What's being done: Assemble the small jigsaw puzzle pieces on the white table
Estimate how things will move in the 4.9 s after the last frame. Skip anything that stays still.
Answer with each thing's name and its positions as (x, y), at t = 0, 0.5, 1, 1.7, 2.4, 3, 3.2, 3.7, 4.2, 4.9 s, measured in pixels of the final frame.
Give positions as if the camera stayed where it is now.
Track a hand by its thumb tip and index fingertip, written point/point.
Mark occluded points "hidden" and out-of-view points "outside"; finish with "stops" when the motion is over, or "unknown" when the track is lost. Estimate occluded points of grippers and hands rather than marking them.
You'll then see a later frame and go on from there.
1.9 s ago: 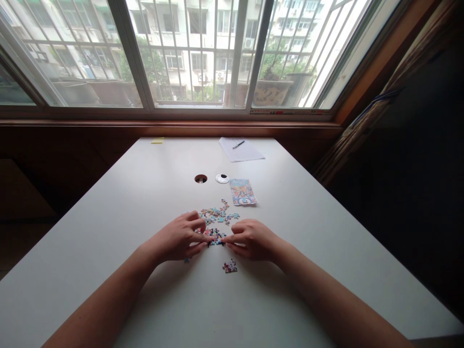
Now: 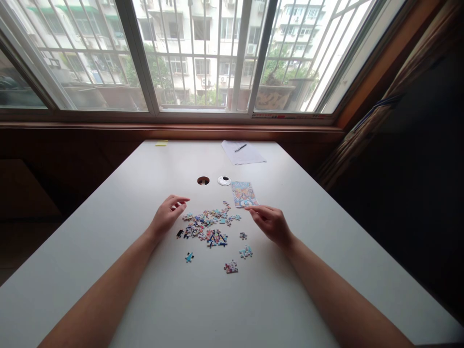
left hand: (186, 204)/(191, 201) (188, 215)/(192, 209) (186, 219)/(188, 215) stops

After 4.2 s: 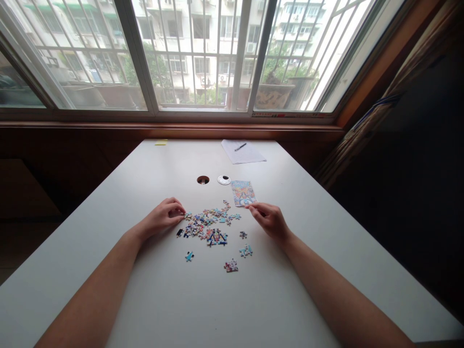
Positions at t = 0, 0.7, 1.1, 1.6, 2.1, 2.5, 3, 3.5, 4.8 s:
left hand: (183, 217)/(185, 216) (184, 216)/(186, 214) (183, 212)/(186, 214) (183, 211)/(186, 213) (183, 212)/(186, 213) (183, 211)/(186, 213) (185, 215)/(191, 216) (195, 238)/(210, 241) (197, 240)/(213, 244)
right hand: (252, 209)/(247, 210) (248, 214)/(243, 215) (244, 221)/(240, 222) stops

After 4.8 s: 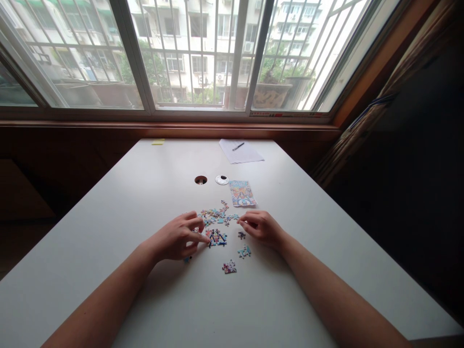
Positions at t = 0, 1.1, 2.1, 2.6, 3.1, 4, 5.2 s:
left hand: (195, 242)/(211, 245) (183, 214)/(197, 215) stops

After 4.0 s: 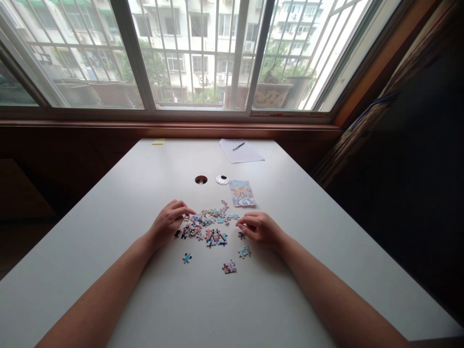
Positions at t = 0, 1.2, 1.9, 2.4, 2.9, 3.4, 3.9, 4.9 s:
right hand: (241, 226)/(237, 228) (241, 226)/(237, 228) (240, 226)/(237, 229) (240, 226)/(237, 229) (237, 226)/(232, 225) (230, 232)/(223, 224) (233, 232)/(224, 229) (235, 232)/(225, 230)

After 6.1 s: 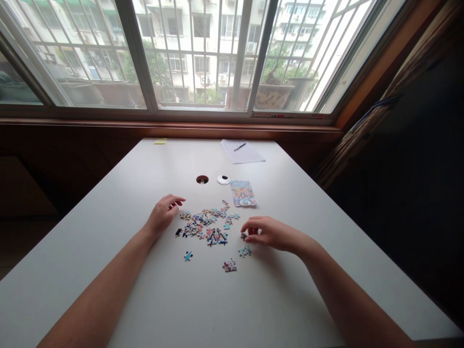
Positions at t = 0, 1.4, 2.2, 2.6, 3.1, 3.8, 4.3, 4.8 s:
right hand: (247, 239)/(243, 236) (245, 250)/(246, 245) (250, 237)/(245, 233) (249, 237)/(244, 234) (250, 238)/(244, 236) stops

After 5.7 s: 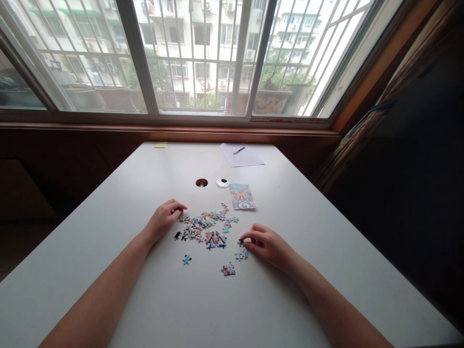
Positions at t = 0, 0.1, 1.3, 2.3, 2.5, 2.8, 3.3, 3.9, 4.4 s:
pink and purple joined puzzle pieces: (228, 270) (228, 270) (228, 270) (228, 262) (227, 263) (228, 261) (234, 249) stops
right hand: (248, 243)/(241, 241) (248, 243)/(241, 241) (247, 243)/(241, 241) (236, 259)/(232, 256) (237, 256)/(233, 253) (234, 272)/(226, 267) (239, 256)/(232, 251) (239, 255)/(231, 249) (237, 254)/(233, 240)

